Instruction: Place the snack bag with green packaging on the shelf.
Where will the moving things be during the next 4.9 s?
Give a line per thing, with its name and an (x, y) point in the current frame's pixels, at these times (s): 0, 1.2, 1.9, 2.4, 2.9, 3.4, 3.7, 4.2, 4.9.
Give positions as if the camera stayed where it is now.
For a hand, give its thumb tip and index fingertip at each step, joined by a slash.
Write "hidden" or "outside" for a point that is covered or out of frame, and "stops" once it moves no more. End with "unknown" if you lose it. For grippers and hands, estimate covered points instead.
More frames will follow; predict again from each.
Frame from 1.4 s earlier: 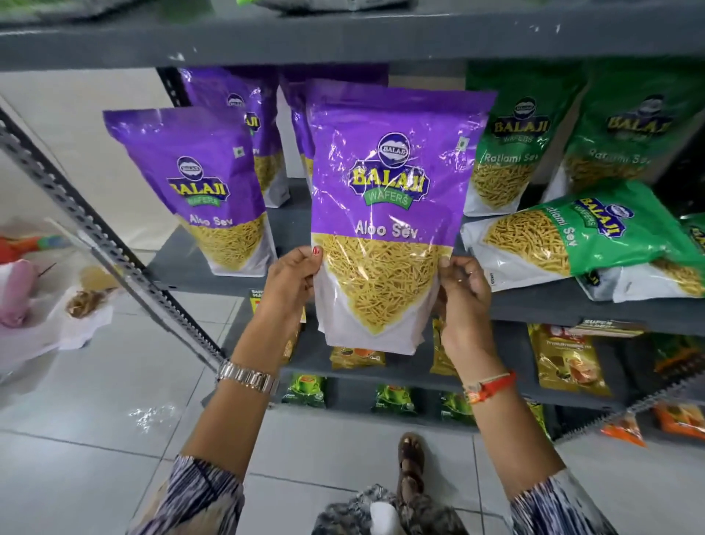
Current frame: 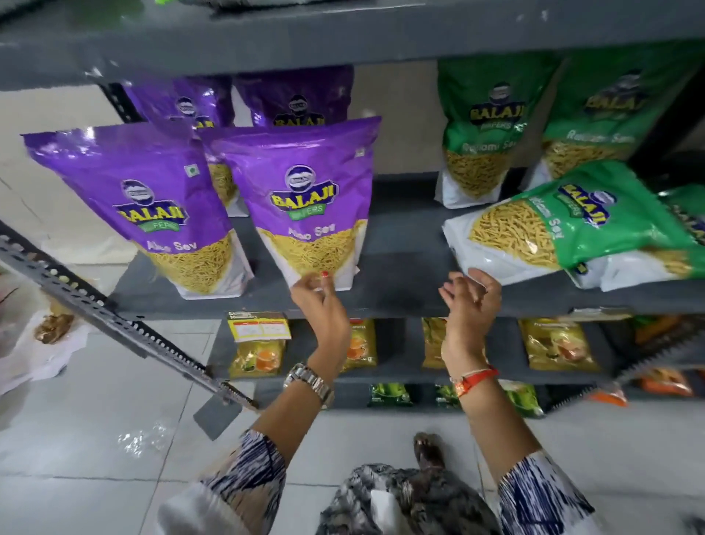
green Balaji Ratlami Sev bag: (562, 224) (552, 205) (506, 192) (491, 194) stops
green Balaji Ratlami Sev bag: (666, 248) (666, 248) (666, 248) (666, 248) (666, 248) (661, 244) (664, 246) outside (683, 208)
left hand: (324, 276)/(316, 275) (485, 210)/(489, 210) (439, 219)/(451, 218) (432, 216)/(444, 215) (585, 209)/(588, 216) (630, 211)/(616, 207) (624, 226)/(609, 223) (602, 267)/(622, 267) (610, 232)/(629, 231)
right hand: (456, 277)/(465, 271) (590, 255)/(600, 245) (573, 219)/(562, 214) (543, 219)/(533, 221) (700, 250)/outside (690, 275)/(663, 275) outside outside outside

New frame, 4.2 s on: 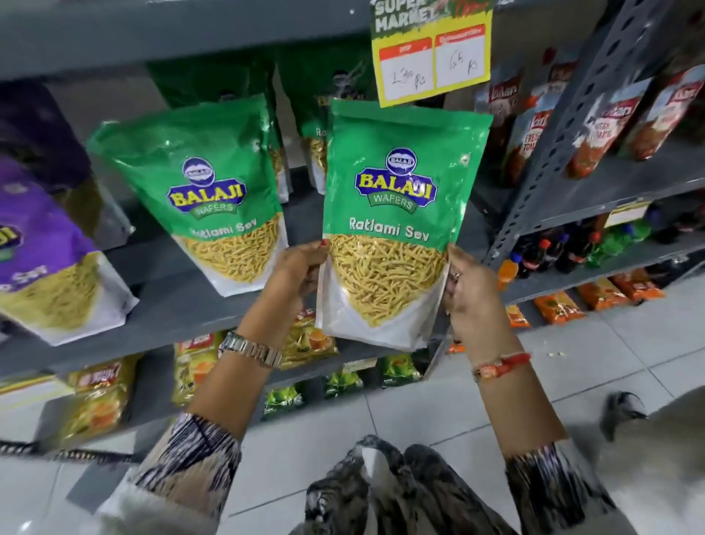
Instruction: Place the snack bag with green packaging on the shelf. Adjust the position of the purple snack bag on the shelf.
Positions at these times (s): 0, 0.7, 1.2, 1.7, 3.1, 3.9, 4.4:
green Balaji Ratlami Sev bag: (209, 204) (209, 204) (209, 204) (209, 204) (240, 205) (258, 203) (258, 203)
green Balaji Ratlami Sev bag: (394, 224) (379, 189) (372, 187) (369, 190) (381, 192) stops
left hand: (323, 254)/(327, 253) (323, 221)/(327, 219) (327, 208)/(338, 206) (330, 203)/(343, 202) (213, 248)/(217, 247) (70, 321)/(67, 311) outside/(5, 298)
right hand: (442, 248)/(436, 246) (429, 194)/(419, 190) (421, 184)/(405, 182) (416, 190)/(395, 187) (278, 240)/(289, 225) (176, 302)/(181, 286) (77, 269)/(95, 257)

